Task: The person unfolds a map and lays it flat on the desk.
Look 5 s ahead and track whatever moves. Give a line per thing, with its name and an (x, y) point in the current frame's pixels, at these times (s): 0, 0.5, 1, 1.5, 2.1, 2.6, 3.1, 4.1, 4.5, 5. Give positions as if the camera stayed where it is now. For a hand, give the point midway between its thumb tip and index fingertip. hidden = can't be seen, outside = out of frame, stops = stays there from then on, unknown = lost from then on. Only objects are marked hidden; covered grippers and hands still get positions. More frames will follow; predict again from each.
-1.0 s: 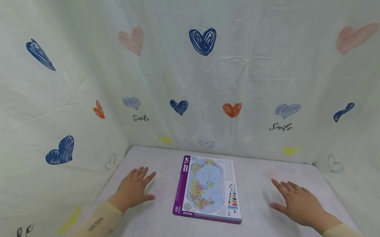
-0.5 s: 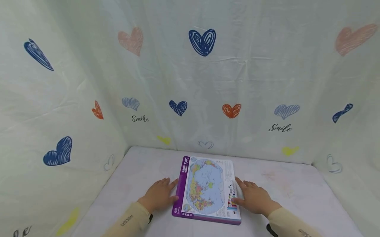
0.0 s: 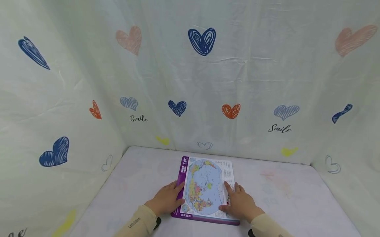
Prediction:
foldable world map with purple border: (206, 188) (205, 188) (206, 188) (206, 189) (208, 188) (209, 188) (211, 187) (217, 184) stops
left hand: (182, 194) (179, 191) (180, 191) (180, 194) (180, 194) (178, 194) (175, 193) (161, 192) (154, 192) (148, 192)
right hand: (221, 198) (222, 197) (224, 194) (226, 195) (229, 195) (234, 193) (242, 191) (260, 189) (267, 189) (276, 191)

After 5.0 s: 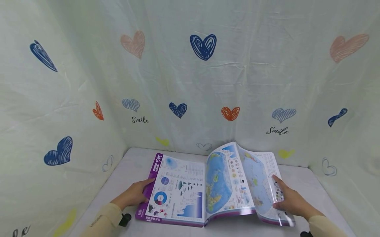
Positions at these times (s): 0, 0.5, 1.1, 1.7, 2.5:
foldable world map with purple border: (218, 186) (217, 188) (218, 192) stops
left hand: (148, 192) (142, 192) (137, 193) stops
right hand: (274, 192) (282, 195) (290, 203) (294, 209) (294, 211)

